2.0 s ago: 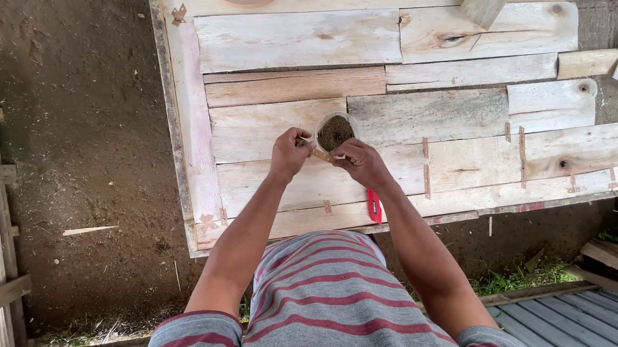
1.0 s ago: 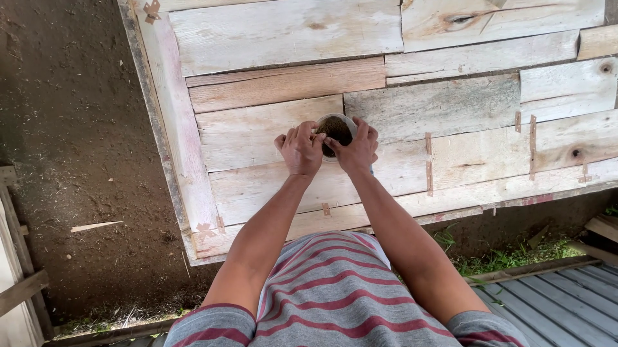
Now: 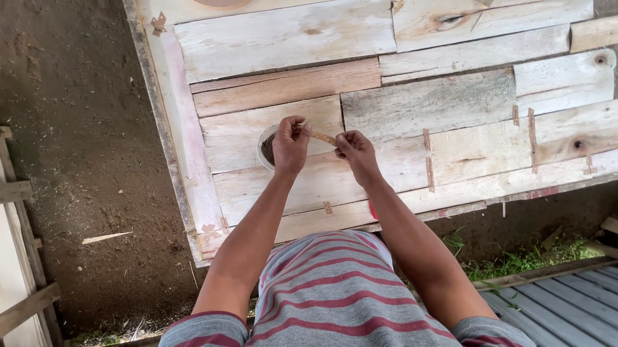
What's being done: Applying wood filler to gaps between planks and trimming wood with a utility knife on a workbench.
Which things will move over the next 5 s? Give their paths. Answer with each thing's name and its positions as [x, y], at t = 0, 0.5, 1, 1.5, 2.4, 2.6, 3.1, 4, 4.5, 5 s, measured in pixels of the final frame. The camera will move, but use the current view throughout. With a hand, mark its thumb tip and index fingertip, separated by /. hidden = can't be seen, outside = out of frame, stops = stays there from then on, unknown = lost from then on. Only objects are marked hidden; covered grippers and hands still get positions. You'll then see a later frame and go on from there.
strip of brown paper tape: [323, 137] [351, 118] [366, 87] [334, 59] [331, 59] [333, 58] [334, 62] [342, 86] [297, 154] [292, 162]
left hand: [308, 123]/[302, 120] [318, 108]/[314, 93] [339, 130]/[331, 98] [344, 131]/[334, 99] [345, 130]/[333, 96] [345, 131]/[333, 95] [344, 132]/[333, 95] [326, 107]/[325, 92] [285, 162]/[279, 156] [283, 172]/[279, 172]
right hand: [339, 136]/[339, 139] [362, 130]/[362, 131] [367, 106]/[369, 103] [351, 86]/[345, 73] [345, 84]/[342, 73] [346, 83]/[345, 72] [345, 83]/[347, 75] [355, 108]/[353, 106] [315, 160]/[313, 162] [311, 164]/[309, 168]

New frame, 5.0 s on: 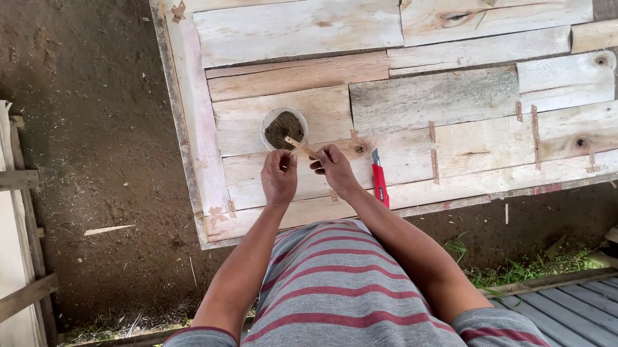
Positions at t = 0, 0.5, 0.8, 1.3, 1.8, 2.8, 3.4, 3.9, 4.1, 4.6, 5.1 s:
strip of brown paper tape: [301, 147] [408, 113] [494, 95] [543, 74] [533, 77] [532, 74] [526, 71] [497, 84] [477, 89] [425, 90] [395, 100]
left hand: [293, 155]/[289, 155] [354, 146]/[352, 129] [415, 130]/[410, 102] [453, 103]/[432, 74] [445, 102]/[429, 74] [438, 103]/[425, 78] [411, 115]/[406, 90] [406, 121]/[401, 100] [392, 126]/[393, 103] [385, 131]/[385, 108] [361, 108]/[367, 97]
right hand: [320, 151]/[317, 155] [402, 134]/[406, 131] [474, 121]/[487, 115] [527, 98]/[536, 92] [518, 100]/[529, 93] [514, 102]/[529, 91] [501, 110]/[522, 93] [472, 119]/[492, 98] [453, 125]/[471, 105] [410, 128]/[425, 108] [396, 126]/[399, 120]

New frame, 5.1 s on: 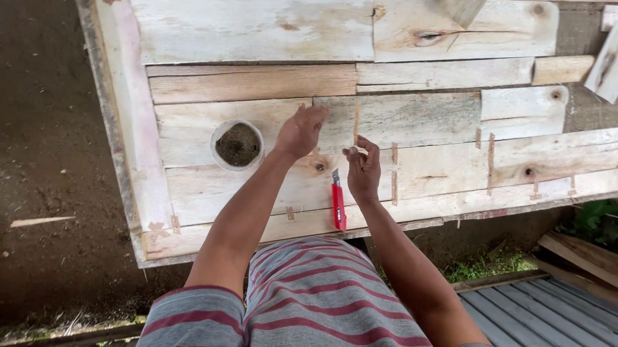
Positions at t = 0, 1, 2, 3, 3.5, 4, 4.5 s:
strip of brown paper tape: [356, 122] [254, 168] [201, 182] [146, 178] stops
left hand: [322, 124]/[329, 113] [228, 172]/[222, 167] [190, 176]/[182, 156] [144, 151]/[163, 143] [152, 150]/[167, 144] [164, 159]/[166, 143] [166, 160]/[165, 141]
right hand: [355, 149]/[359, 143] [278, 170]/[280, 169] [229, 184]/[231, 184] [173, 190]/[174, 192] [176, 193]/[175, 194] stops

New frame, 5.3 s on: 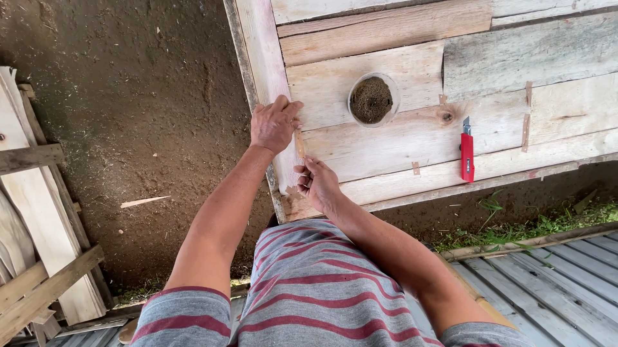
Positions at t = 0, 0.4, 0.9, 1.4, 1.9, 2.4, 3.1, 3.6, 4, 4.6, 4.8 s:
red utility knife: [466, 153] [466, 153] [466, 153] [466, 153] [466, 153] [466, 153] [466, 153] [466, 153] [466, 153] [467, 139] [472, 139]
left hand: [299, 124]/[300, 108] [298, 125]/[299, 110] [299, 125]/[301, 109] [295, 116]/[301, 110] [289, 111]/[299, 113] [300, 119]/[301, 108] [299, 131]/[301, 106] [292, 114]/[298, 104] [309, 125]/[305, 111] [420, 146]/[423, 131] [432, 144]/[428, 126]
right hand: [306, 158]/[305, 159] [300, 170]/[301, 173] [285, 178]/[296, 137] [295, 194]/[303, 163] [285, 160]/[293, 122] [289, 174]/[296, 136] [291, 177]/[297, 138] [300, 193]/[300, 170] [363, 162]/[369, 161] [455, 154]/[476, 139] [462, 146]/[471, 139]

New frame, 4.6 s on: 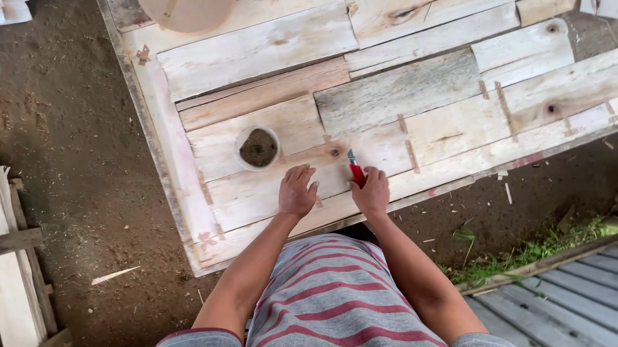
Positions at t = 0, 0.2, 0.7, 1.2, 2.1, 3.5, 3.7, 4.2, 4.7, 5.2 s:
red utility knife: [356, 172] [363, 171] [374, 149] [370, 145] [433, 96] outside outside outside outside outside
left hand: [316, 183]/[314, 170] [329, 180]/[321, 165] [330, 182]/[323, 164] [322, 177]/[324, 154] [393, 123]/[375, 124] outside outside outside outside outside/[282, 14]
right hand: [352, 186]/[366, 171] [357, 179]/[366, 171] [368, 156]/[372, 159] [365, 154]/[371, 154] [421, 107]/[417, 100] outside outside outside outside outside

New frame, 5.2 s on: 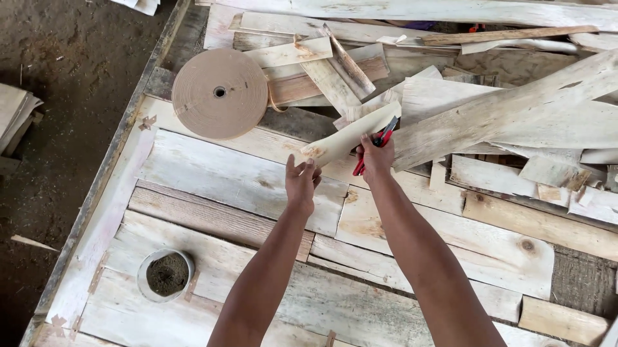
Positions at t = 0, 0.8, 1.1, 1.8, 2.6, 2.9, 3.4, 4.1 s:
red utility knife: [378, 143] [372, 158] [369, 250] [345, 340] outside outside [247, 342] outside
short cream wood veneer strip: [351, 136] [358, 130] [352, 231] [284, 324] [200, 330] [181, 337] [179, 334] [176, 340]
left hand: [311, 160]/[291, 157] [325, 174]/[320, 169] [290, 245]/[291, 239] [224, 317]/[225, 309] [161, 312]/[149, 301] [152, 324]/[120, 308] [152, 330]/[112, 314] [154, 329]/[132, 311]
right hand: [363, 135]/[374, 136] [358, 149]/[368, 142] [391, 223]/[372, 218] [342, 320]/[349, 318] outside/[265, 341] outside/[246, 345] outside/[247, 346] outside

